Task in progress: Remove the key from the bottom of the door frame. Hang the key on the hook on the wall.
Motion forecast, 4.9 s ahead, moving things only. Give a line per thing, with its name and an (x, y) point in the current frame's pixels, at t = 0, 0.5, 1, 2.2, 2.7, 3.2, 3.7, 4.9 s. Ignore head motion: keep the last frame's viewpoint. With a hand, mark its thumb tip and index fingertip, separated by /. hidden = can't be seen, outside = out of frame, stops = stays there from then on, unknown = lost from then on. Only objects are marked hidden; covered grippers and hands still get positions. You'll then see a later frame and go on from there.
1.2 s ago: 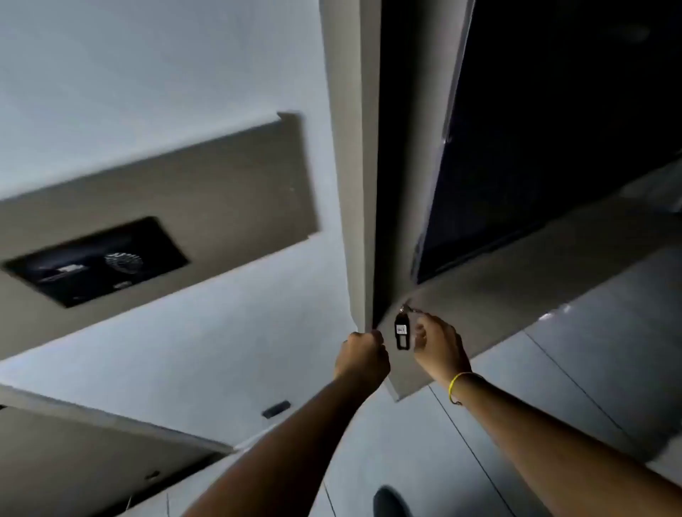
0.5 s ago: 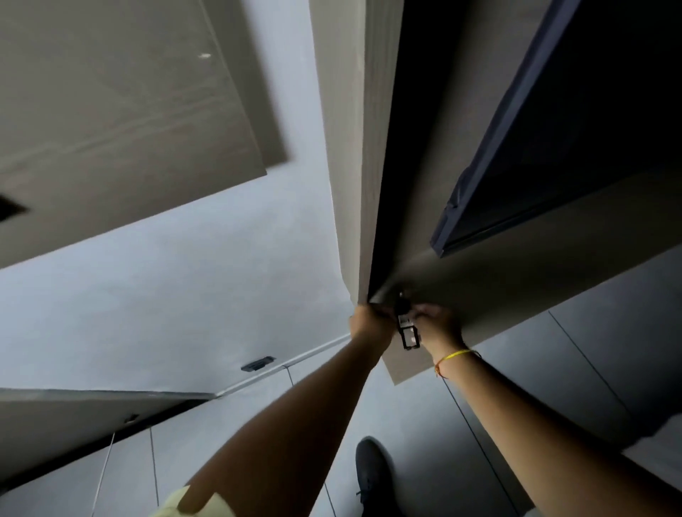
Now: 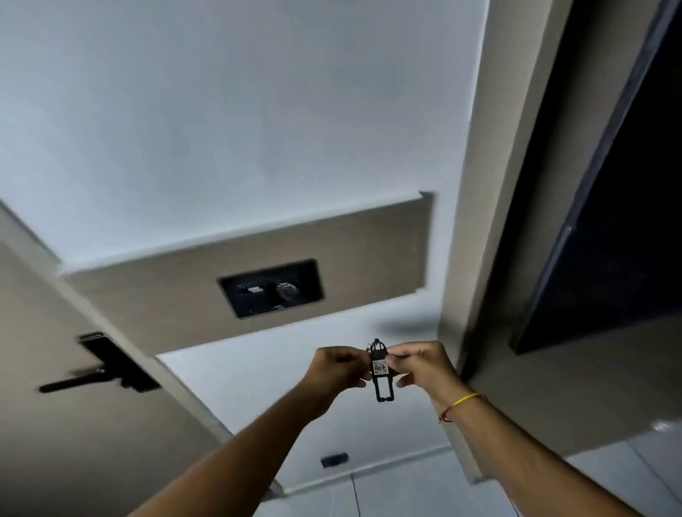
key with black fob and white label: (380, 369) (233, 220) (236, 230) (235, 232) (235, 231) (235, 231) (235, 234) (241, 271)
left hand: (368, 364)/(370, 367) (210, 216)/(216, 218) (215, 229)/(219, 229) (213, 227)/(217, 225) (212, 229)/(218, 225) (213, 228)/(215, 226) (211, 232)/(214, 229) (224, 275)/(233, 275)
right hand: (388, 365)/(385, 360) (240, 209)/(238, 201) (243, 225)/(247, 217) (246, 224)/(250, 216) (246, 224)/(249, 215) (248, 226)/(253, 216) (248, 229)/(253, 219) (261, 271)/(257, 269)

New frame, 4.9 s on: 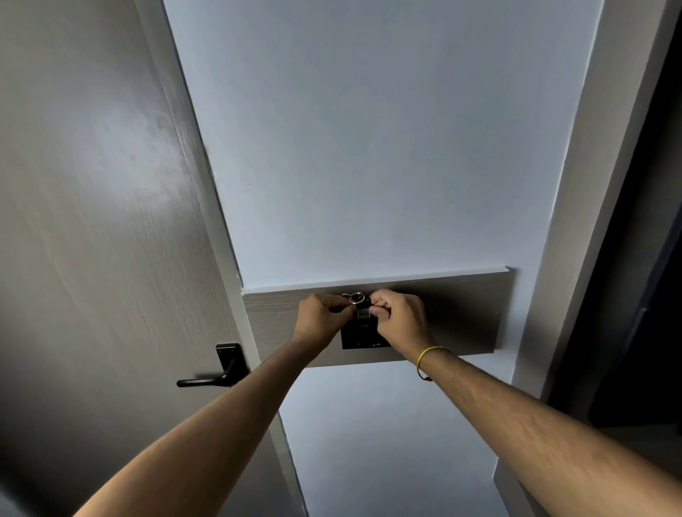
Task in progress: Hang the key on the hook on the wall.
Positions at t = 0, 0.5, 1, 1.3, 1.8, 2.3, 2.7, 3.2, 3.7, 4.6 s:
left hand: (351, 309)/(357, 310) (353, 299)/(359, 297) (350, 312)/(353, 315) (351, 325)/(355, 327) (334, 307)/(341, 301) (296, 312)/(300, 282) (286, 326)/(291, 284) (287, 331)/(292, 286) (287, 333)/(292, 287) (286, 338)/(294, 285)
right hand: (375, 311)/(373, 308) (377, 299)/(375, 297) (379, 314)/(372, 309) (382, 321)/(376, 318) (390, 314)/(387, 307) (427, 301)/(428, 275) (433, 313)/(438, 274) (432, 316)/(438, 275) (432, 316)/(438, 275) (427, 322)/(438, 274)

